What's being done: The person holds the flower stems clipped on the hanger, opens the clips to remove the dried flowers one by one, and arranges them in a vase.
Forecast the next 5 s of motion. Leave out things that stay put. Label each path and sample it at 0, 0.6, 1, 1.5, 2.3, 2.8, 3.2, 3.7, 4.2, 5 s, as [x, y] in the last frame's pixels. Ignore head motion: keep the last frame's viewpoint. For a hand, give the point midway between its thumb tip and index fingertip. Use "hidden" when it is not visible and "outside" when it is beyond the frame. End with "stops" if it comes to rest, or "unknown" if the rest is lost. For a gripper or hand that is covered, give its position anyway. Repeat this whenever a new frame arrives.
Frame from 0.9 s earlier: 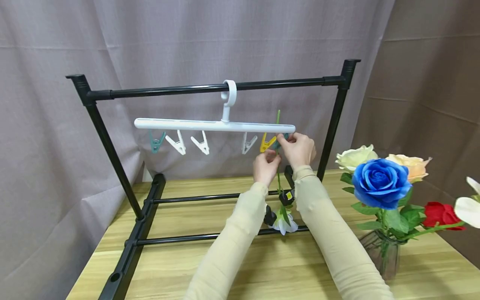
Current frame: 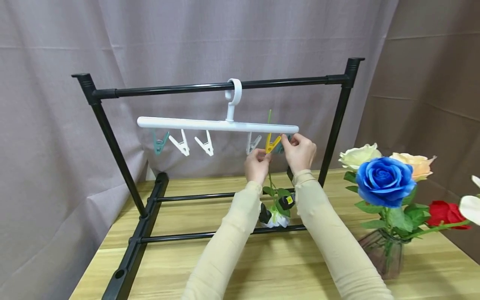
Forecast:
pale blue-white rose: [276, 210] [285, 217] [285, 215] [278, 228] [280, 266] [284, 268] [293, 269] [313, 274] [399, 272] [453, 207]
left hand: [277, 153] [272, 155] [269, 154] [269, 162] [280, 189] [288, 210] [290, 210] [289, 203] [311, 217] [363, 235]
right hand: [293, 142] [288, 148] [287, 153] [283, 169] [277, 184] [284, 202] [288, 205] [305, 214] [325, 219] [410, 224]

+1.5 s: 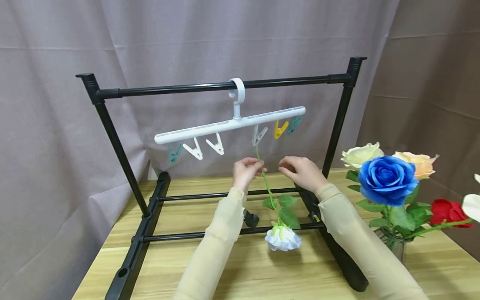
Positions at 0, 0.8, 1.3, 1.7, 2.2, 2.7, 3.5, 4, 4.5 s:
pale blue-white rose: [281, 227] [283, 265] [287, 267] [295, 268] [316, 272] [402, 270] [456, 206] [469, 197] [447, 154]
left hand: [271, 161] [282, 189] [290, 209] [292, 209] [291, 202] [313, 216] [365, 234] [389, 237] [394, 244]
right hand: [285, 168] [279, 183] [286, 201] [290, 204] [307, 212] [328, 218] [413, 222] [441, 211] [420, 216]

